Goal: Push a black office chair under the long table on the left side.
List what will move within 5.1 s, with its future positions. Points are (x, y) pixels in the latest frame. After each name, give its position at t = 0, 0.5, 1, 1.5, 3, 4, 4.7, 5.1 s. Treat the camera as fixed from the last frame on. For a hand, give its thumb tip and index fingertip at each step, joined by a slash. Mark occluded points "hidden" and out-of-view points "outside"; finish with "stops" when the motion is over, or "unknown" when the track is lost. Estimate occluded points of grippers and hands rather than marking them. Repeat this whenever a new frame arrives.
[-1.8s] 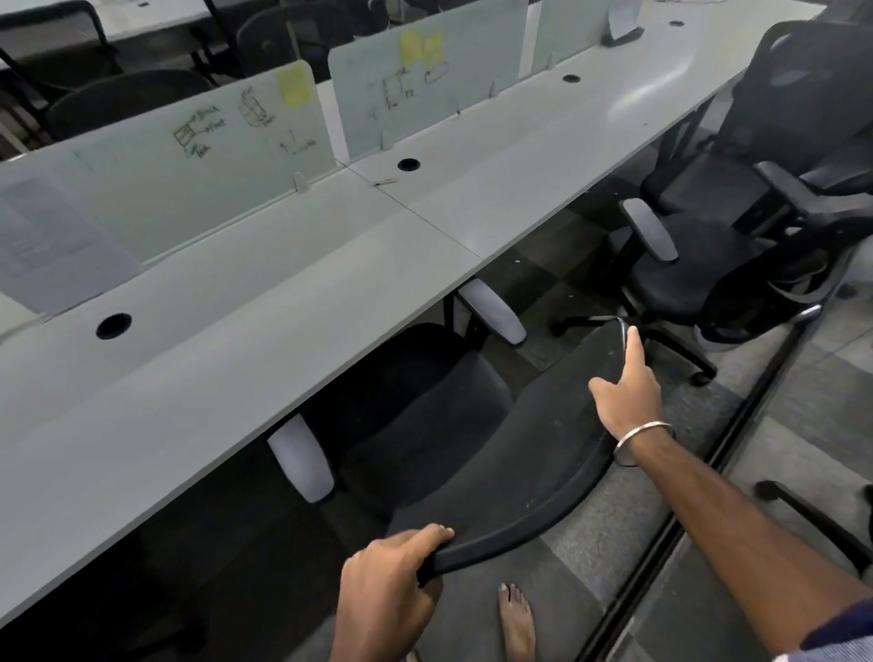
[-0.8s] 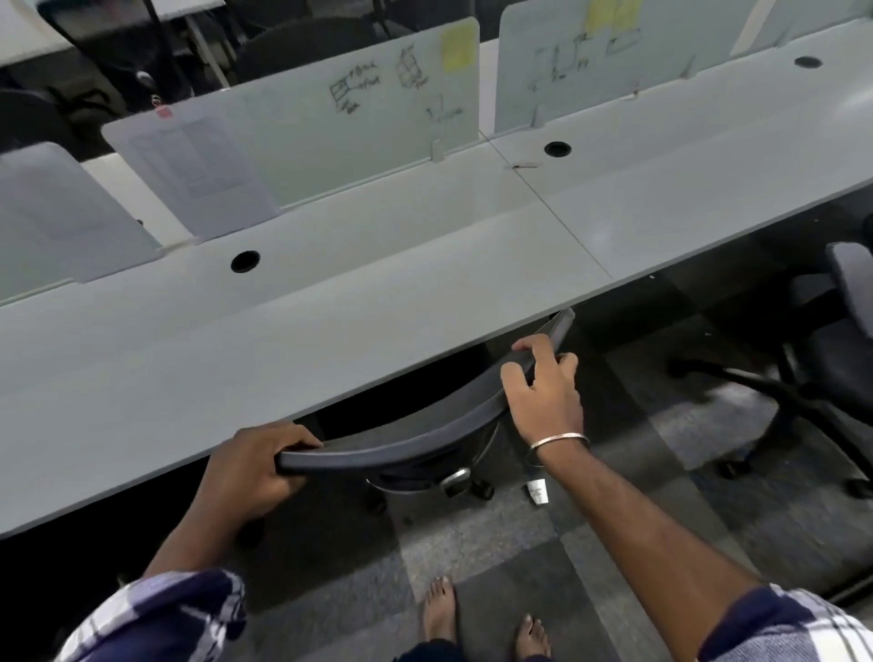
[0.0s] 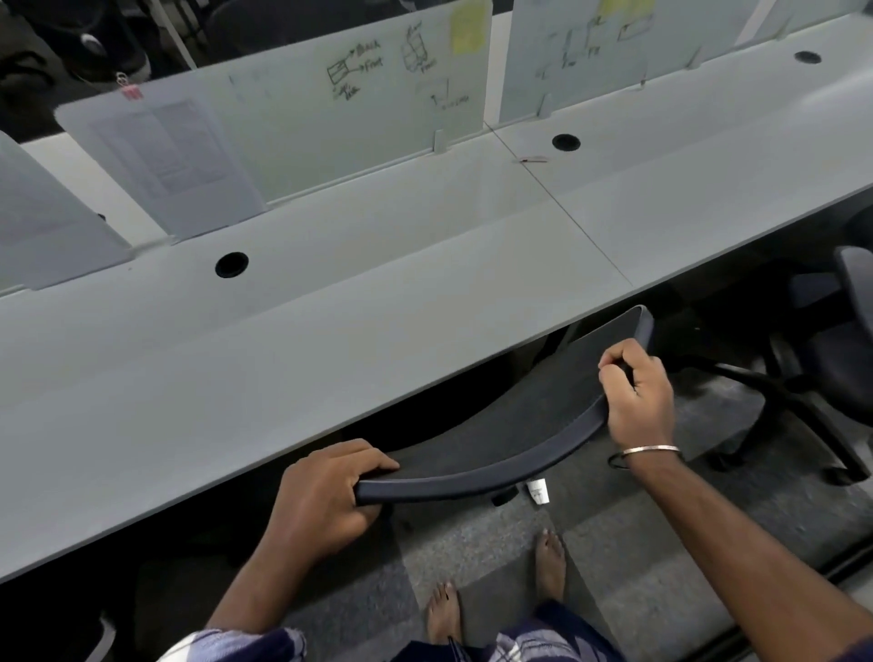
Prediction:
black office chair: (498, 444) (506, 405) (507, 411) (497, 433) (544, 441) (743, 334) stops
left hand: (372, 508)/(396, 465) (368, 469)/(389, 432) (362, 465)/(386, 429) (363, 496)/(382, 452) (576, 444)/(585, 371) outside outside outside
right hand: (611, 372)/(601, 373) (600, 343)/(596, 344) (607, 340)/(611, 326) (575, 351)/(596, 384) (696, 408)/(700, 366) outside outside outside

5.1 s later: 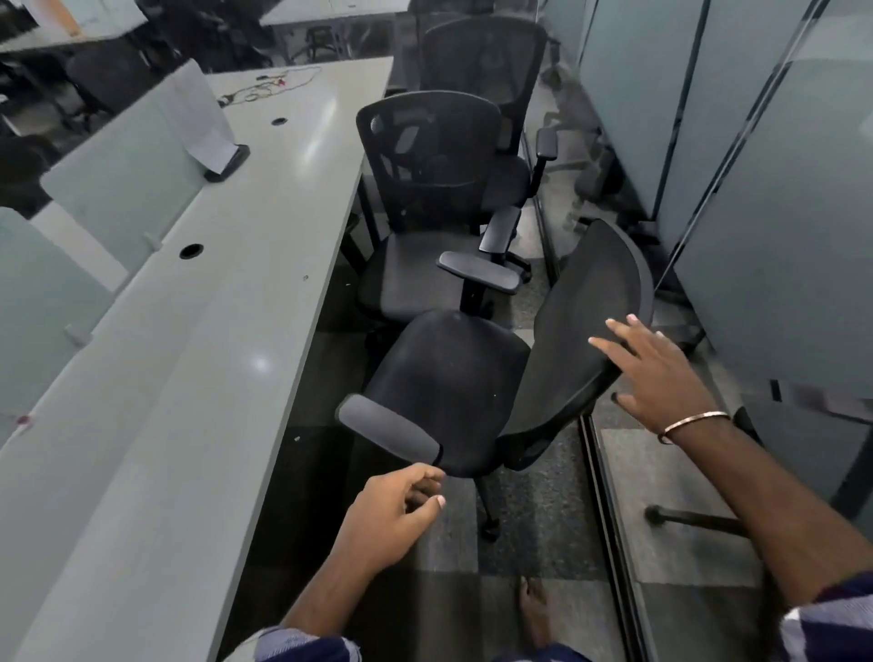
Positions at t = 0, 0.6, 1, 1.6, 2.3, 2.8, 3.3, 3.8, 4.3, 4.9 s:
black office chair: (511, 382) (509, 376) (487, 402) (474, 443) (477, 477) (494, 517) (521, 609) outside (499, 658) (426, 529)
left hand: (447, 496)/(450, 472) (543, 448)/(530, 410) (478, 477)/(478, 447) (397, 500)/(416, 475) (330, 562)/(359, 530) outside/(388, 637) outside outside outside outside
right hand: (625, 398)/(597, 341) (594, 425)/(589, 398) (581, 462)/(559, 422) (525, 533)/(535, 491) (563, 537)/(591, 570) (624, 600)/(670, 654) outside outside outside (519, 526)/(539, 542)

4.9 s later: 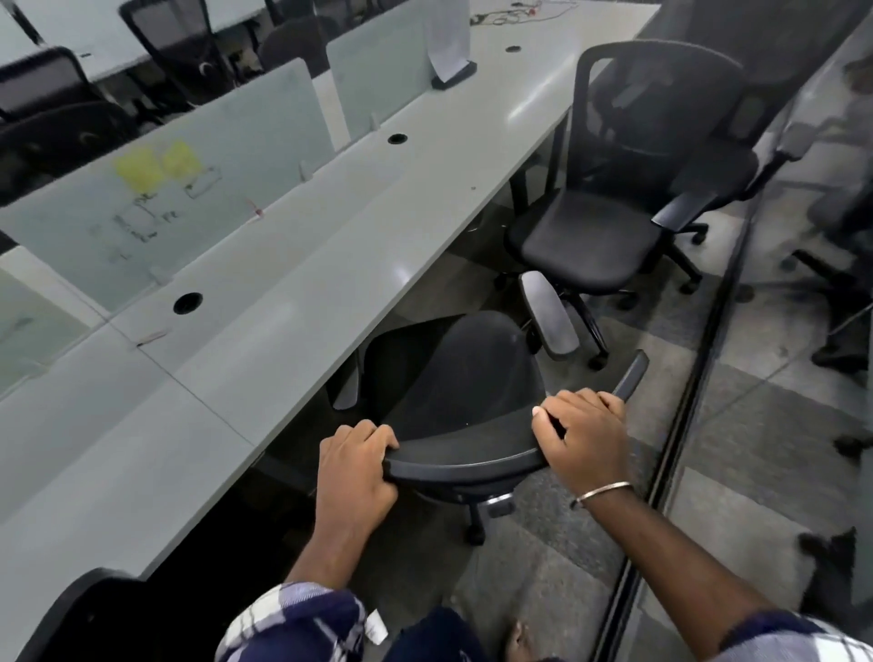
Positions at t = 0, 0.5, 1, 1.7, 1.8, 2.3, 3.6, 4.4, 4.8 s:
black office chair: (471, 423) (463, 353) (492, 345) (477, 347) (470, 341) (467, 342) (401, 320) (377, 315) (389, 316)
left hand: (380, 486)/(394, 455) (416, 420)/(421, 405) (445, 474)/(456, 438) (462, 477)/(457, 444) (456, 468)/(453, 438) (468, 472)/(471, 451) (345, 428)/(349, 395) (307, 423)/(319, 389) (345, 402)/(333, 380)
right hand: (544, 407)/(554, 428) (544, 328)/(550, 341) (550, 333)/(558, 339) (505, 307)/(517, 315) (502, 300)/(514, 310) (514, 302)/(538, 312) (420, 275)/(437, 282) (400, 279)/(414, 287) (412, 276)/(406, 281)

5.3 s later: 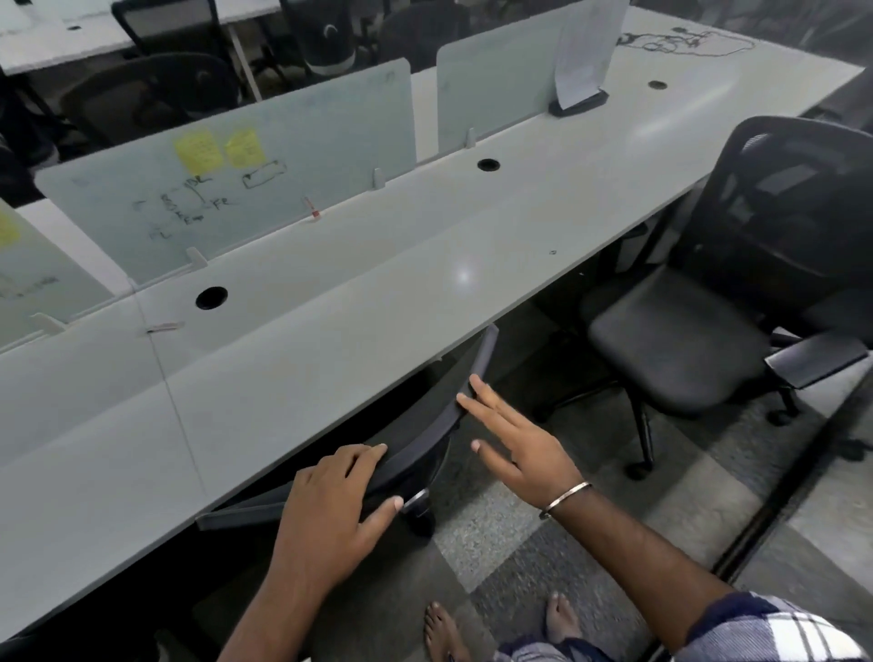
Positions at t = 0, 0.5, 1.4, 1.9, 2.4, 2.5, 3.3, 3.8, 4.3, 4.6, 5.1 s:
black office chair: (402, 457) (459, 353) stops
black mesh-back office chair: (730, 300) (730, 300) (730, 300) (730, 300) (730, 300) (730, 300) (727, 278) (749, 287) (761, 328) (752, 344) (695, 356)
left hand: (399, 494)/(384, 439) (533, 454)/(515, 393) (776, 381)/(767, 369) (838, 300)/(829, 292) outside outside outside outside outside outside/(858, 297) (772, 333)/(763, 313)
right hand: (480, 442)/(465, 396) (650, 449)/(634, 405) (842, 433)/(833, 429) outside outside outside outside outside outside outside outside

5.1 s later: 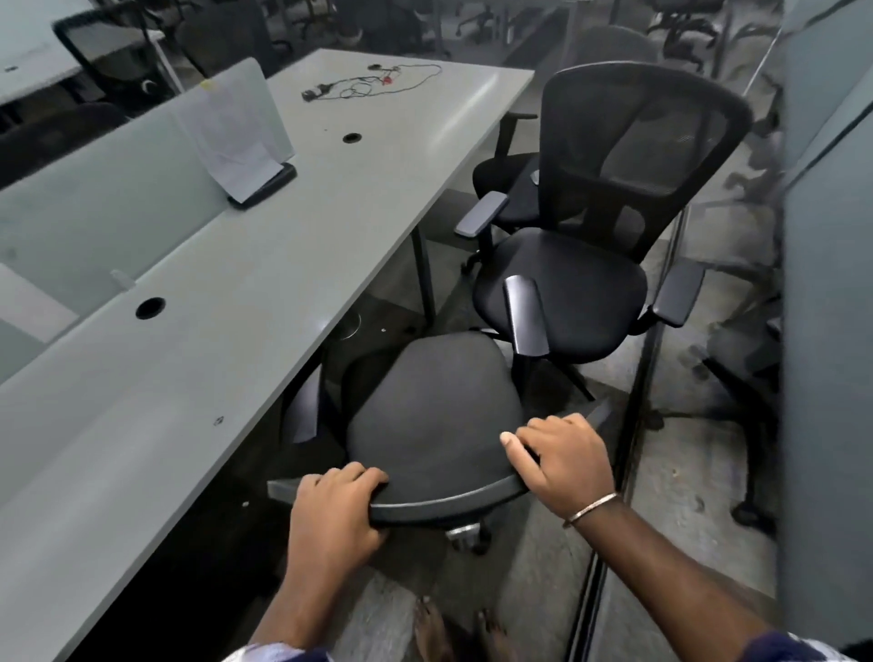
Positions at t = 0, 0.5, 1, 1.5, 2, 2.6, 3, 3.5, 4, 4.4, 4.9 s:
black mesh-back office chair: (436, 457) (430, 459) (407, 504) (428, 567) (419, 660) outside outside outside outside outside outside
left hand: (384, 532)/(382, 493) (348, 545)/(356, 504) (258, 629)/(282, 583) outside outside outside (278, 644)/(282, 582) (282, 612)/(259, 554) (285, 610)/(262, 548) (282, 613)/(261, 555) (299, 593)/(253, 571)
right hand: (508, 431)/(534, 458) (472, 471)/(513, 495) (414, 588)/(454, 635) outside outside outside outside outside/(661, 650) outside outside outside

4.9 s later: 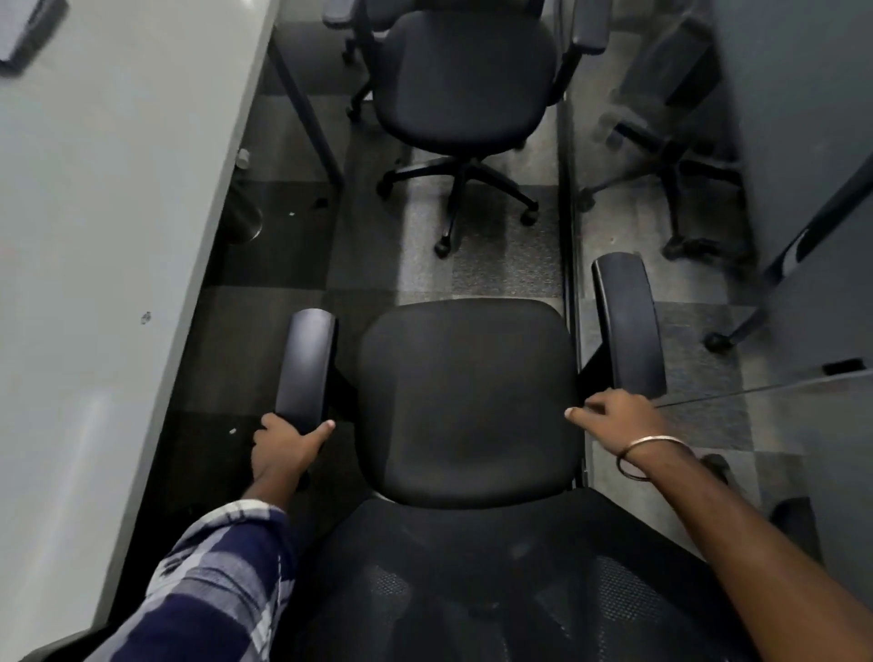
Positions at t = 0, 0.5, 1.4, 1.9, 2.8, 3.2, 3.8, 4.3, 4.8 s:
black mesh-back office chair: (471, 491) (474, 488) (509, 645) outside (454, 467) (369, 424) (245, 397) (189, 405) (202, 375)
left hand: (332, 427)/(274, 433) (333, 414)/(276, 420) (313, 642)/outside outside (358, 542)/(350, 601) (284, 485)/(291, 550) (153, 516)/(169, 574) (82, 560)/(134, 579) (78, 549)/(136, 560)
right hand: (563, 413)/(589, 427) (568, 424)/(594, 441) outside outside (598, 410)/(592, 427) (479, 310)/(485, 327) (334, 308)/(354, 322) (244, 311)/(275, 323) (248, 317)/(280, 313)

